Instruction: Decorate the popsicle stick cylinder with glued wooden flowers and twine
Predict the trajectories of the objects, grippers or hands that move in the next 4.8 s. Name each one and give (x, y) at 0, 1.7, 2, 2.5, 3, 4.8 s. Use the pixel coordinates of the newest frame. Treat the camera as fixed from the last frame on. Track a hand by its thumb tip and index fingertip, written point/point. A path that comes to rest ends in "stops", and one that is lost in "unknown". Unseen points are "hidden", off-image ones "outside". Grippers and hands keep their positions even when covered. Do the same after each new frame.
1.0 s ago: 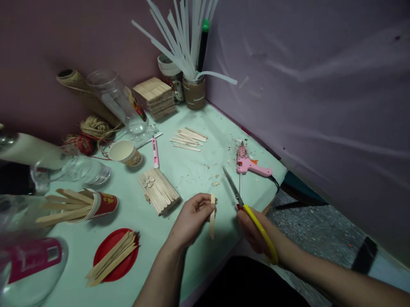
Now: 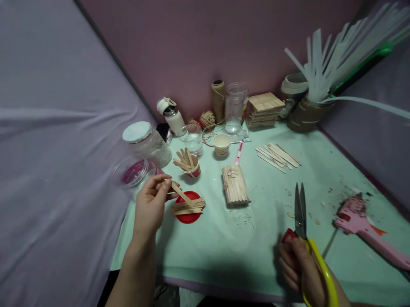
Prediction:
scissors with yellow and red handles: (304, 243) (306, 242) (294, 259) (351, 257) (268, 216) (308, 144)
left hand: (171, 178)/(169, 178) (189, 126)/(193, 124) (236, 164)/(239, 155) (286, 246)/(278, 251) (233, 265)/(240, 257) unknown
right hand: (288, 232)/(292, 259) (291, 235)/(295, 258) (280, 259)/(289, 268) (328, 260)/(336, 262) (274, 238)/(273, 223) (393, 233)/(383, 221)

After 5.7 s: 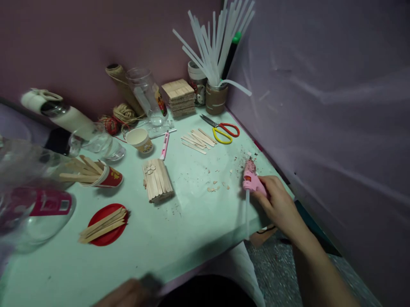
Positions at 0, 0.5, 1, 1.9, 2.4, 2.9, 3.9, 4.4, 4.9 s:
pink hot glue gun: (252, 181) (265, 197) (254, 198) (253, 179) stops
small wooden petal piece: hidden hidden (208, 190) (200, 195) (200, 197) (199, 197) (201, 198) stops
small wooden petal piece: hidden hidden hidden (210, 179) (199, 198) (197, 198) (201, 198) stops
right hand: (253, 188)/(251, 180) (263, 207)/(250, 189) (254, 208)/(246, 201) (216, 179)/(213, 184) (205, 193)/(206, 196) (201, 194)/(204, 199) (204, 195)/(207, 200) stops

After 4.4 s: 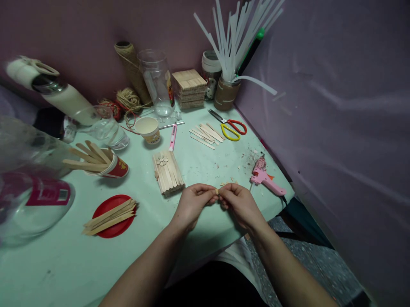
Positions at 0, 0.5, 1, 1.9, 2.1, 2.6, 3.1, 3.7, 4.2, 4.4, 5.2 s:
pink hot glue gun: (262, 176) (262, 176) (262, 176) (261, 174) (269, 172) (256, 192) (254, 196) stops
left hand: (220, 191)/(216, 190) (221, 191)/(216, 190) (216, 187)/(212, 186) stops
right hand: (218, 190)/(220, 194) (218, 189)/(220, 194) (224, 193)/(225, 198) (261, 180)/(263, 174) (267, 179)/(267, 173) (261, 199)/(244, 206) (257, 204)/(244, 211) (257, 203)/(246, 211) (258, 203)/(248, 213) stops

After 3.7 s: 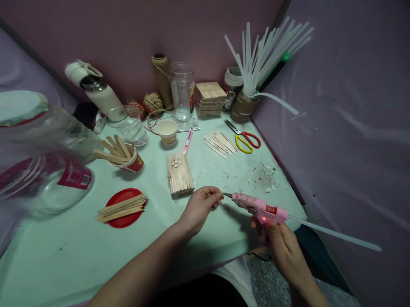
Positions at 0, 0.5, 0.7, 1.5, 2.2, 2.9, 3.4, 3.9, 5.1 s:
pink hot glue gun: (264, 211) (264, 210) (264, 210) (266, 212) (265, 211) (266, 211) (265, 212) (286, 197) (278, 195)
small wooden petal piece: (222, 194) (222, 195) (222, 194) (223, 196) (223, 196) (223, 197) (222, 196) (225, 198) (218, 201)
left hand: (226, 193)/(221, 194) (226, 193)/(222, 195) (226, 193)/(222, 195) (224, 192)/(221, 194) (225, 194)/(222, 195) (225, 194)/(222, 196) (224, 194)/(222, 196) (224, 195)/(223, 197) (219, 199)/(218, 201)
right hand: (267, 219)/(253, 226) (268, 220)/(255, 229) (268, 220)/(256, 229) (268, 221)/(257, 231) (268, 220)/(257, 230) (269, 221)/(258, 233) (268, 221)/(259, 234) (282, 204)/(278, 200) (227, 200)/(226, 203)

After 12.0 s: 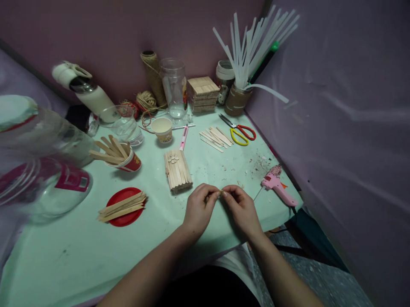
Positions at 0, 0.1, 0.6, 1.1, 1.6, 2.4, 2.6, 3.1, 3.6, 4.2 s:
right hand: (223, 192)/(223, 192) (223, 192)/(223, 191) (221, 191)/(222, 194) (224, 198)/(224, 201) (224, 200)/(223, 203) (224, 197)/(224, 202) (225, 194)/(225, 198) (224, 191)/(221, 193) stops

